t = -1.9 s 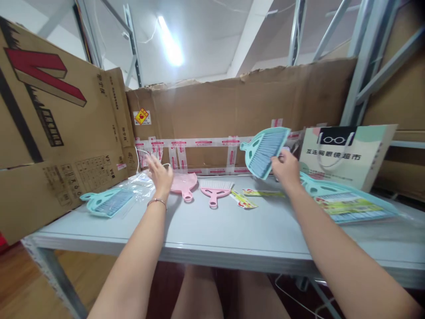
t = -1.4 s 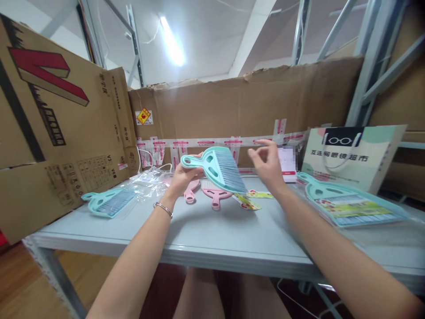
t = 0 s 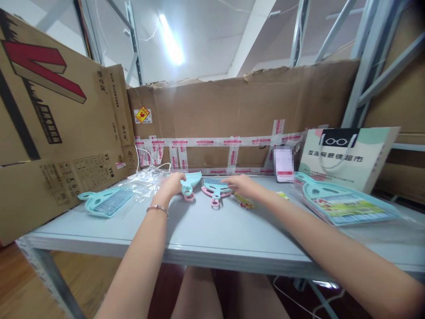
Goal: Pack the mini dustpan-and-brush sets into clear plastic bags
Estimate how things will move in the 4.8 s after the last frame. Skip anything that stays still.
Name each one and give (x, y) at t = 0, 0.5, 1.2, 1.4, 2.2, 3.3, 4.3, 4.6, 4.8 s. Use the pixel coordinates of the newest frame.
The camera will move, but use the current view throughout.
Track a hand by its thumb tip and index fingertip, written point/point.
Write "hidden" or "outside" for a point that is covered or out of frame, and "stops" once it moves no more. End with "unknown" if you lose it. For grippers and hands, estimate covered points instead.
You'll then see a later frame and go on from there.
teal mini dustpan: (339, 202) (281, 191) (215, 177) (210, 171) (242, 166) (226, 173) (190, 166) (192, 179) (192, 176)
teal mini brush: (334, 198) (279, 187) (213, 174) (208, 170) (239, 163) (223, 164) (223, 175) (215, 184) (221, 184)
clear plastic bag: (349, 212) (292, 202) (220, 189) (215, 179) hidden (151, 180) stops
yellow-green paper label: (347, 208) (287, 196) (220, 183) (216, 174) (254, 165) hidden hidden hidden (260, 194)
left hand: (180, 186)/(186, 183) (189, 173)/(192, 174) (202, 166)/(199, 175) (194, 163)/(193, 170) unknown

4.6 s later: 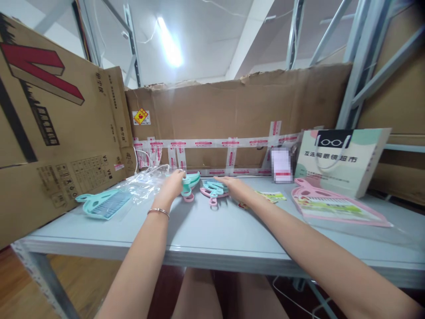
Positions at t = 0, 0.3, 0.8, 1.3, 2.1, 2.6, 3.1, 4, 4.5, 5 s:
teal mini dustpan: (191, 180) (174, 178) stops
pink mini dustpan: (332, 204) (332, 204) (324, 201) (224, 179) (209, 178) (218, 183) (221, 185) (221, 179) (221, 173) (224, 194)
pink mini brush with white bristles: (327, 200) (327, 200) (321, 198) (222, 175) (207, 176) (216, 181) (217, 184) (218, 175) (219, 168) (224, 191)
yellow-green paper label: (335, 209) (335, 209) (330, 205) (227, 181) (214, 178) (227, 183) (229, 185) (293, 199) stops
clear plastic bag: (344, 215) (344, 215) (332, 212) (229, 189) (212, 181) (210, 180) (209, 184) (179, 166) hidden hidden
left hand: (181, 185)/(187, 180) (177, 180)/(185, 169) (185, 168)/(191, 166) (206, 166)/(204, 165) (184, 165)/(187, 174) (196, 169)/(194, 174) (197, 170)/(196, 174) (181, 162)/(178, 151) (200, 165)/(200, 156) (211, 177)/(212, 169)
right hand: (223, 192)/(213, 181) (276, 183)/(270, 180) (352, 198)/(365, 203) (245, 162)/(247, 167) (222, 179)/(220, 177) (235, 178)/(230, 177) (236, 180)/(230, 177) unknown

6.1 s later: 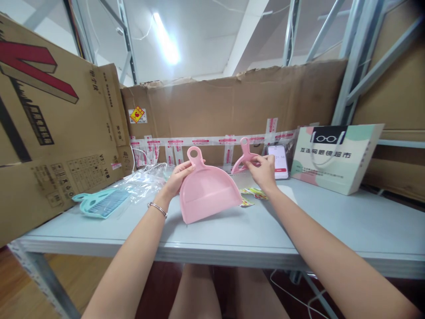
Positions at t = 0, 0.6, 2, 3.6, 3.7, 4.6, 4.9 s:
pink mini dustpan: (208, 192) (198, 195) (211, 192) stops
pink mini brush with white bristles: (246, 163) (211, 185) stops
yellow-green paper label: (287, 193) (287, 193) (287, 193) (287, 193) (287, 193) (287, 195) (273, 177)
left hand: (198, 167)/(204, 161) (200, 167)/(203, 165) (207, 170)/(206, 168) (208, 176)/(208, 180) stops
right hand: (244, 161)/(248, 161) (213, 173)/(220, 177) (214, 171)/(218, 168) (280, 168)/(284, 172) unknown

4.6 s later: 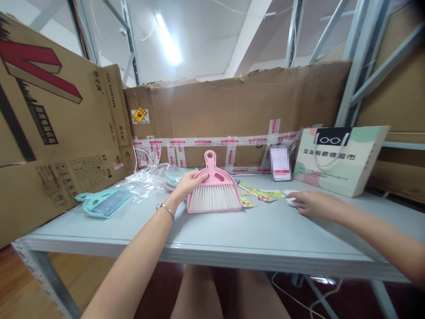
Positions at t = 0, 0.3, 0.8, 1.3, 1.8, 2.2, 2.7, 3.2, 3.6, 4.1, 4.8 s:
pink mini dustpan: (213, 191) (213, 192) (208, 177) (210, 177) (209, 171) (230, 157) (234, 158) (233, 160) (221, 181) stops
pink mini brush with white bristles: (212, 186) (213, 186) (207, 173) (208, 173) (206, 166) (228, 153) (232, 153) (230, 155) (217, 177) (216, 175) (218, 173)
yellow-green paper label: (291, 197) (278, 178) (209, 189) (212, 186) (214, 174) (233, 160) (238, 160) (236, 161) (231, 175) (228, 174) (226, 175)
clear plastic bag: (176, 175) (176, 175) (176, 175) (176, 175) (176, 175) (176, 175) (181, 170) (183, 170) (184, 165) (189, 152) (209, 162)
left hand: (209, 176)/(209, 179) (210, 179)/(209, 180) (202, 167)/(205, 167) (210, 180)/(208, 170) (206, 170)/(202, 163) (163, 156)/(168, 159) (178, 183)/(185, 186) (199, 183)/(196, 180) (178, 170)/(180, 171) (195, 170)/(197, 173) (207, 177)/(212, 181)
right hand: (302, 204)/(288, 197) (274, 184)/(271, 176) (213, 177)/(216, 178) (221, 175)/(228, 176) (216, 177)/(218, 174) (236, 168)/(239, 163) (240, 168)/(243, 162) (239, 170)/(241, 164) (234, 180)/(233, 175) (232, 181)/(231, 177) (230, 182)/(230, 177)

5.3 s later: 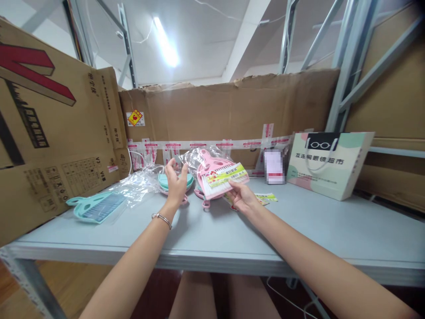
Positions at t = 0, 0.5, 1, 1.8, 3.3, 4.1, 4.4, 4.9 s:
pink mini dustpan: (219, 176) (219, 178) (219, 183) (216, 188) (230, 231) (233, 234) (230, 235) (228, 214)
pink mini brush with white bristles: (217, 172) (217, 174) (218, 179) (216, 182) (229, 222) (230, 228) (229, 228) (227, 211)
yellow-green paper label: (224, 176) (222, 181) (219, 185) (215, 187) (226, 232) (230, 245) (223, 231) (225, 209)
clear plastic bag: (201, 162) (210, 169) (213, 174) (210, 178) (228, 221) (230, 231) (227, 231) (226, 219)
left hand: (186, 165)/(178, 159) (213, 185)/(209, 182) (206, 189)/(205, 179) (200, 181)/(201, 182) (199, 219)/(195, 213) (227, 292)/(236, 258) (235, 268)/(242, 243) (214, 229)/(222, 218)
right hand: (228, 182)/(230, 178) (226, 184)/(228, 180) (228, 183)/(226, 180) (224, 186)/(220, 189) (265, 259)/(250, 218) (266, 258)/(265, 241) (263, 261)/(263, 243) (258, 242)/(256, 233)

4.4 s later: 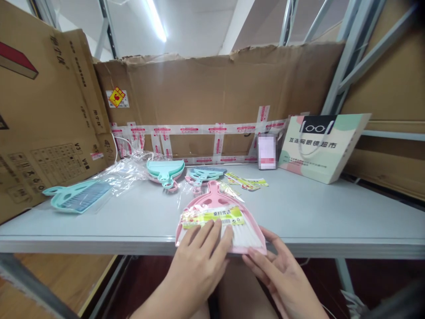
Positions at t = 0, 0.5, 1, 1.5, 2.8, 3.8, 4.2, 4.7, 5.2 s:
pink mini dustpan: (219, 222) (217, 200) (226, 209) (231, 234) (228, 225) (228, 216) (229, 208) (226, 204) (313, 191)
pink mini brush with white bristles: (218, 214) (215, 197) (225, 206) (229, 227) (226, 218) (226, 210) (227, 200) (225, 196) (310, 184)
yellow-green paper label: (212, 217) (213, 196) (219, 205) (214, 225) (222, 211) (220, 210) (223, 205) (221, 202) (306, 186)
clear plastic bag: (216, 217) (215, 205) (217, 207) (225, 226) (228, 227) (228, 218) (229, 209) (226, 206) (313, 194)
left hand: (223, 253)/(230, 229) (202, 216)/(211, 205) (212, 229)/(221, 217) (213, 257)/(230, 239) (196, 254)/(194, 250) (199, 223)/(198, 227) (195, 223)/(188, 217) (190, 213)/(183, 210) (186, 197)/(188, 194)
right hand: (251, 246)/(252, 227) (247, 228)/(245, 219) (227, 214)/(242, 196) (257, 242)/(261, 226) (274, 257)/(274, 268) (257, 230)/(267, 222) (263, 226)/(277, 216) (242, 211)/(258, 186) (334, 197)/(345, 186)

